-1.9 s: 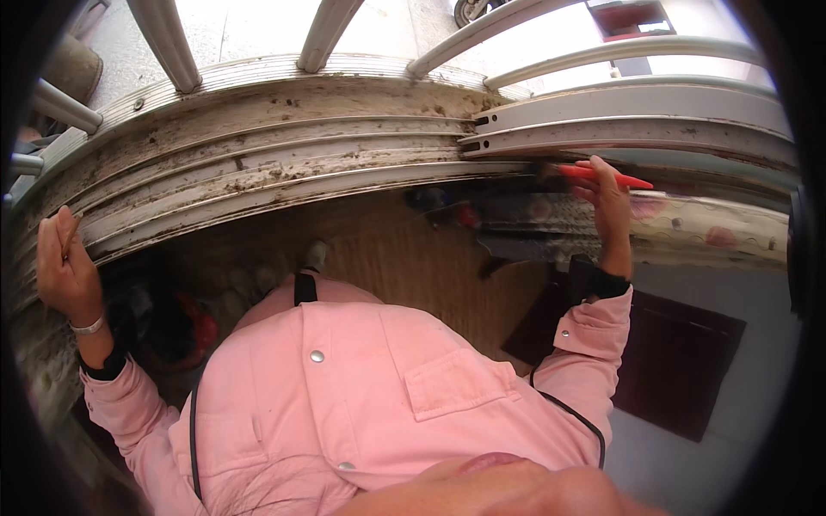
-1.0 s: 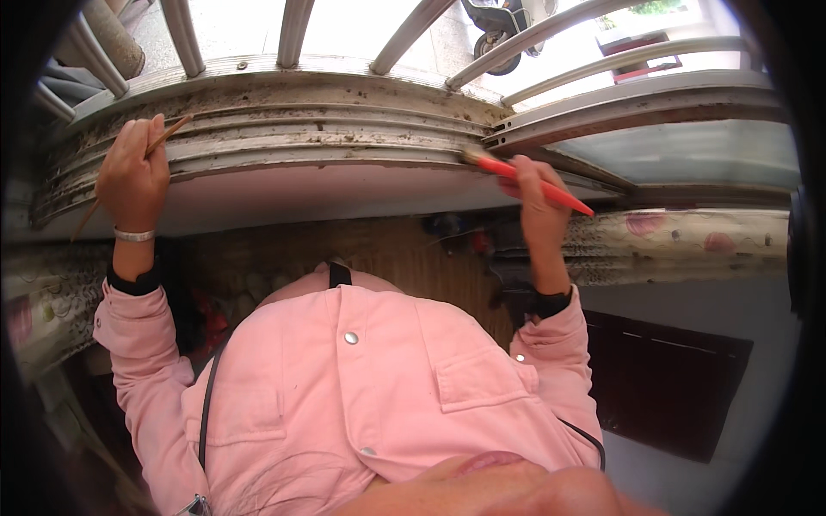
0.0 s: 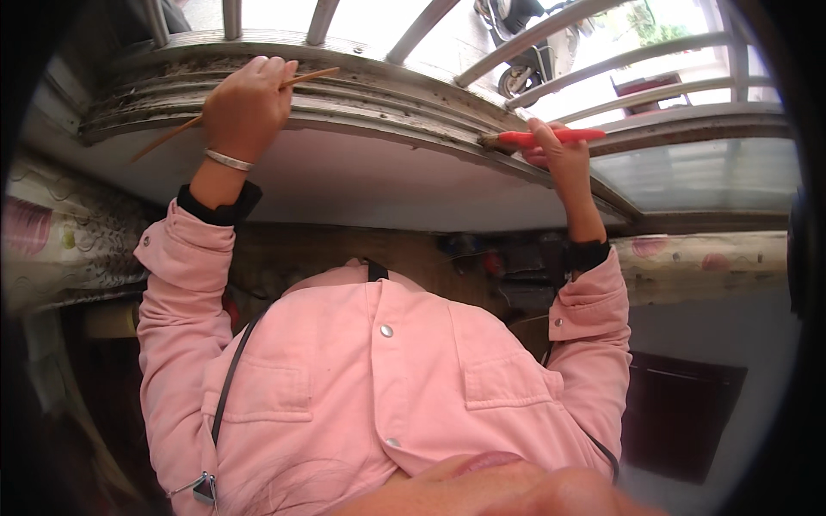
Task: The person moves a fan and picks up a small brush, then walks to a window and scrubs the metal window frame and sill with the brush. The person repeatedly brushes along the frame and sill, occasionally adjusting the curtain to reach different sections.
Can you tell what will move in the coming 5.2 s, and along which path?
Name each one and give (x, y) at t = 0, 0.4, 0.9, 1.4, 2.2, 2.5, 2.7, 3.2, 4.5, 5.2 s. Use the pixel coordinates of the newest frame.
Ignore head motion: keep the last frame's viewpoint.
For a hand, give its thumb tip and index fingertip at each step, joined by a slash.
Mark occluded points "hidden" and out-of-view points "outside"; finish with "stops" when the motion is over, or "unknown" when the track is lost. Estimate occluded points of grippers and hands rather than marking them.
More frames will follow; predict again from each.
red-handled paintbrush: (542, 137) (513, 69) (534, 152) (482, 83) (476, 70) (484, 69) (379, 37) (422, 18) (488, 59) (490, 69)
thin wooden stick: (235, 106) (243, 106) (236, 103) (154, 148) (127, 388) (145, 395) (142, 400) (152, 394) (91, 125) (98, 115)
left hand: (293, 64)/(272, 80) (299, 64)/(277, 82) (294, 62)/(273, 80) (190, 94)/(182, 111) (118, 373)/(124, 372) (135, 386)/(145, 380) (134, 390)/(145, 385) (141, 378)/(144, 377) (118, 93)/(105, 109) (121, 85)/(107, 103)
right hand: (532, 113)/(531, 124) (497, 50)/(490, 67) (503, 148)/(514, 152) (428, 71)/(433, 82) (457, 68)/(452, 63) (461, 64)/(458, 63) (369, 39)/(358, 24) (380, 16)/(366, 13) (465, 46)/(469, 53) (461, 60)/(468, 66)

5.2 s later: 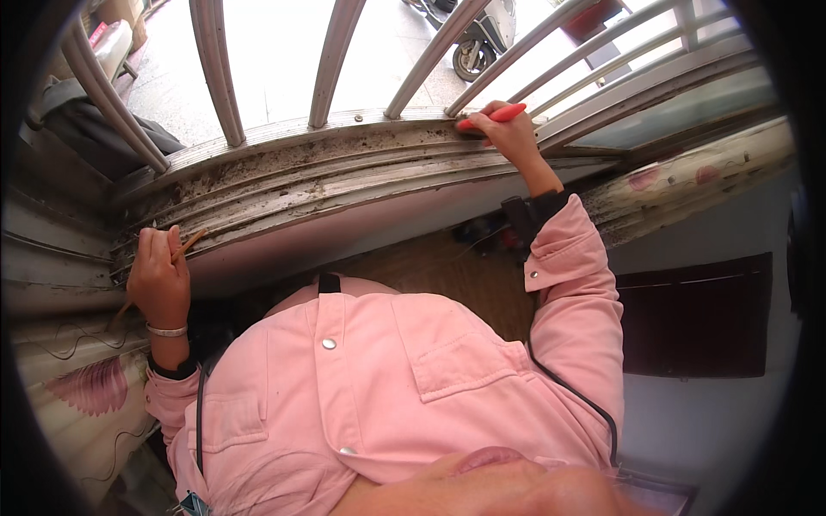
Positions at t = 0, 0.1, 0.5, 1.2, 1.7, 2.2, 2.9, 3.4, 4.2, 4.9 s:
red-handled paintbrush: (490, 117) (477, 117) (513, 113) (523, 103) (510, 104) (490, 120) (517, 112) (531, 120) (518, 136) (476, 132)
thin wooden stick: (161, 264) (159, 264) (158, 261) (156, 258) (152, 260) (151, 279) stops
right hand: (466, 116)/(471, 118) (469, 110)/(470, 113) (503, 121)/(517, 120) (513, 102)/(513, 103) (506, 105)/(503, 104) (484, 118)/(480, 120) (503, 111)/(502, 114) (521, 117)/(516, 116) (503, 136)/(498, 136) (473, 129)/(470, 129)

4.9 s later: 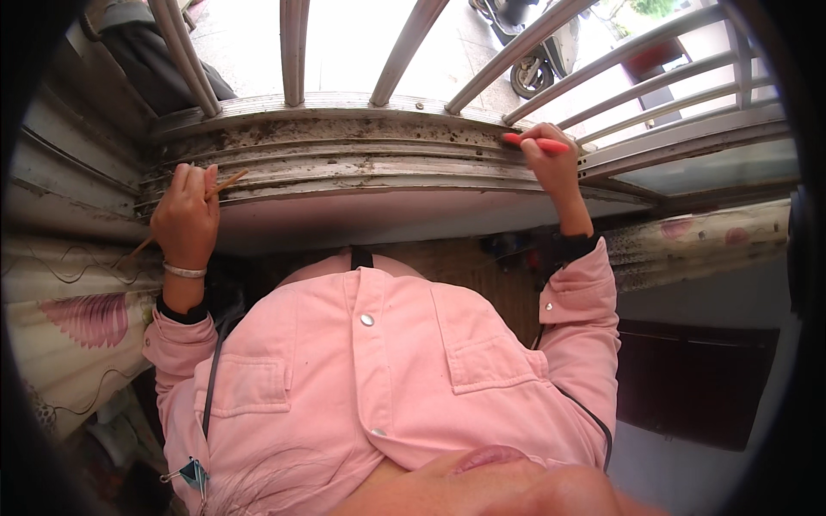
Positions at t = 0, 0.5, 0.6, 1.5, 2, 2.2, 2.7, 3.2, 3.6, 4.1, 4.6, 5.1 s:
red-handled paintbrush: (533, 143) (501, 145) (523, 147) (455, 120) (529, 134) (447, 126) (546, 161) (547, 174) (401, 179) (508, 152) (492, 122) (515, 173)
right hand: (531, 139)/(528, 139) (502, 144)/(498, 144) (513, 146)/(507, 145) (454, 122)/(450, 119) (518, 129)/(516, 132) (448, 122)/(443, 121) (542, 159)/(541, 160) (532, 163)/(530, 159) (393, 174)/(389, 166) (492, 147)/(487, 143) (476, 122)/(470, 113) (506, 173)/(498, 166)

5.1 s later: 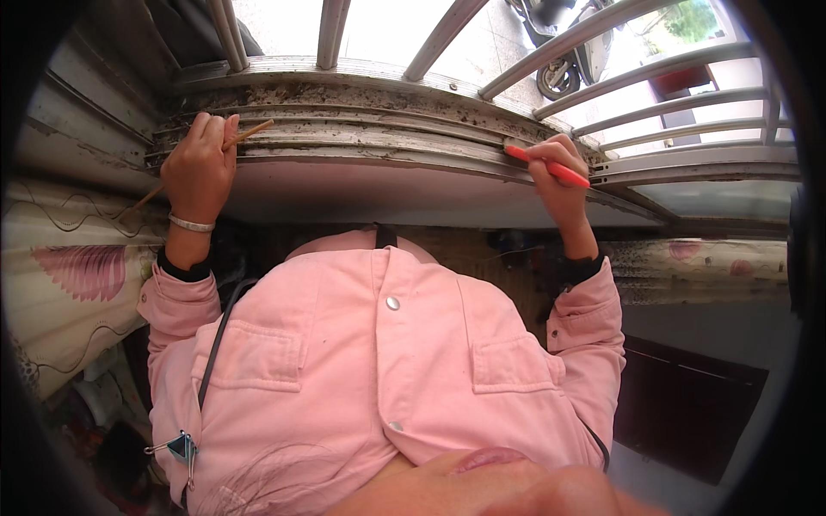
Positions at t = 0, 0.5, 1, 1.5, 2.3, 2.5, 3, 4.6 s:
red-handled paintbrush: (545, 164) (521, 138) (557, 126) (463, 158) (450, 77) (473, 100) (389, 76) (247, 78)
thin wooden stick: (196, 163) (197, 167) (199, 164) (195, 177) (186, 176) (182, 182) (155, 230) (137, 363)
cream floral curtain: (77, 275) (77, 275) (77, 275) (77, 275) (77, 275) (77, 275) (77, 275) (57, 339)
left hand: (237, 118)/(215, 142) (236, 122)/(218, 140) (239, 118)/(217, 141) (234, 125)/(213, 149) (226, 128)/(209, 150) (222, 131)/(206, 153) (158, 186)/(155, 197) (114, 324)/(126, 308)
right hand: (535, 162)/(529, 154) (500, 131)/(499, 130) (540, 118)/(541, 125) (452, 162)/(465, 154) (420, 77)/(421, 82) (444, 100)/(450, 104) (354, 81)/(370, 84) (229, 109)/(260, 92)

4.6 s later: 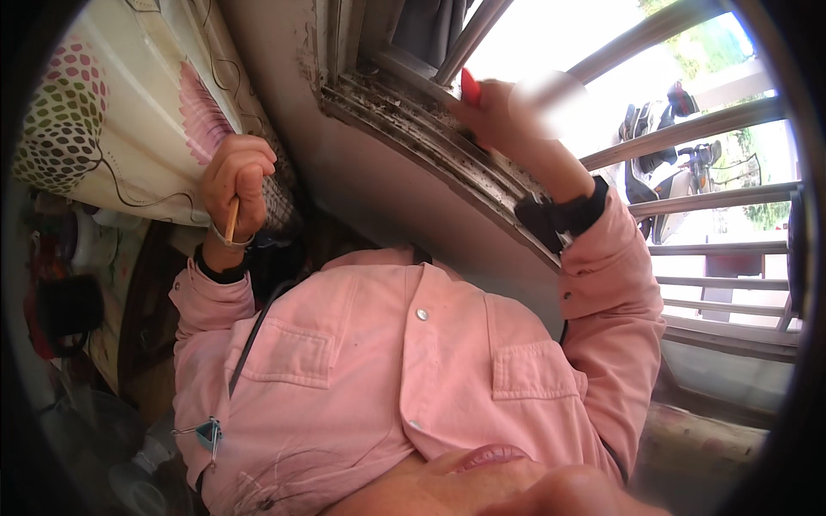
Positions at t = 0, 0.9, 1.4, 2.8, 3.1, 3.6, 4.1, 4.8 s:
red-handled paintbrush: (470, 93) (426, 69) (466, 108) (604, 267) (541, 204) (597, 194) (400, 78) (537, 164)
thin wooden stick: (234, 214) (226, 222) (232, 223) (287, 211) (294, 200) (282, 191) (257, 202) (239, 208)
cream floral curtain: (155, 123) (154, 124) (152, 120) (147, 139) (149, 141) (150, 144) (147, 141) (152, 151)
left hand: (254, 163)/(264, 165) (243, 169)/(254, 172) (247, 166)/(256, 173) (319, 164)/(317, 173) (324, 154)/(323, 163) (306, 148)/(307, 157) (278, 156)/(276, 163) (256, 162)/(262, 169)
right hand: (445, 103)/(469, 108) (408, 77)/(428, 86) (431, 108)/(438, 96) (583, 265)/(588, 251) (523, 207)/(534, 196) (562, 194)/(562, 177) (370, 95)/(381, 83) (506, 176)/(506, 171)

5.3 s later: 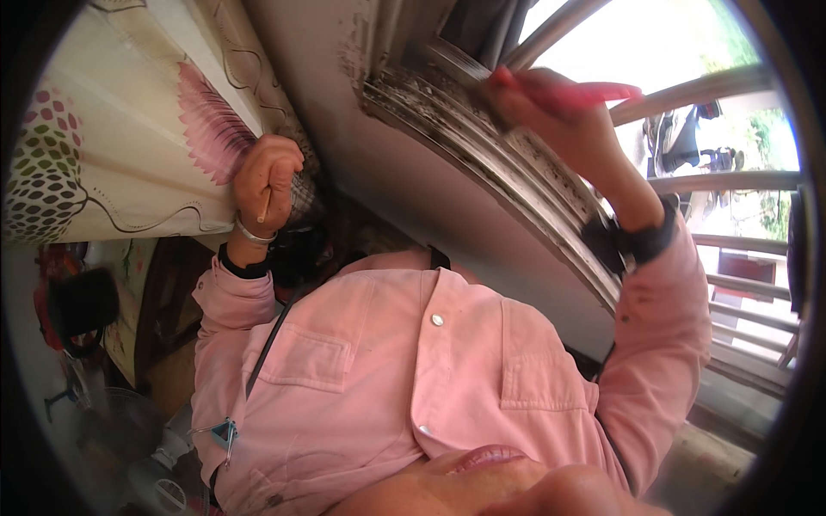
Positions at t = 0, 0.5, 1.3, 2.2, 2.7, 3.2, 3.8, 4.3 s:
red-handled paintbrush: (558, 94) (512, 61) (594, 157) (499, 108) (476, 100) (569, 73) (538, 216) (531, 270)
thin wooden stick: (265, 203) (267, 206) (271, 197) (268, 206) (265, 207) (276, 200) (385, 153) hidden
cream floral curtain: (161, 135) (155, 135) (180, 123) (142, 142) (134, 158) (119, 177) (94, 188) (94, 188)
left hand: (287, 155)/(293, 163) (282, 161)/(293, 169) (296, 147)/(302, 157) (286, 158)/(292, 166) (275, 161)/(287, 169) (292, 162)/(296, 170) (408, 161)/(408, 146) (543, 324)/(589, 271)
right hand: (507, 95)/(500, 78) (459, 67)/(457, 39) (559, 164)/(551, 143) (471, 146)/(463, 122) (443, 114)/(434, 93) (517, 70)/(516, 30) (519, 216)/(515, 197) (512, 265)/(510, 248)

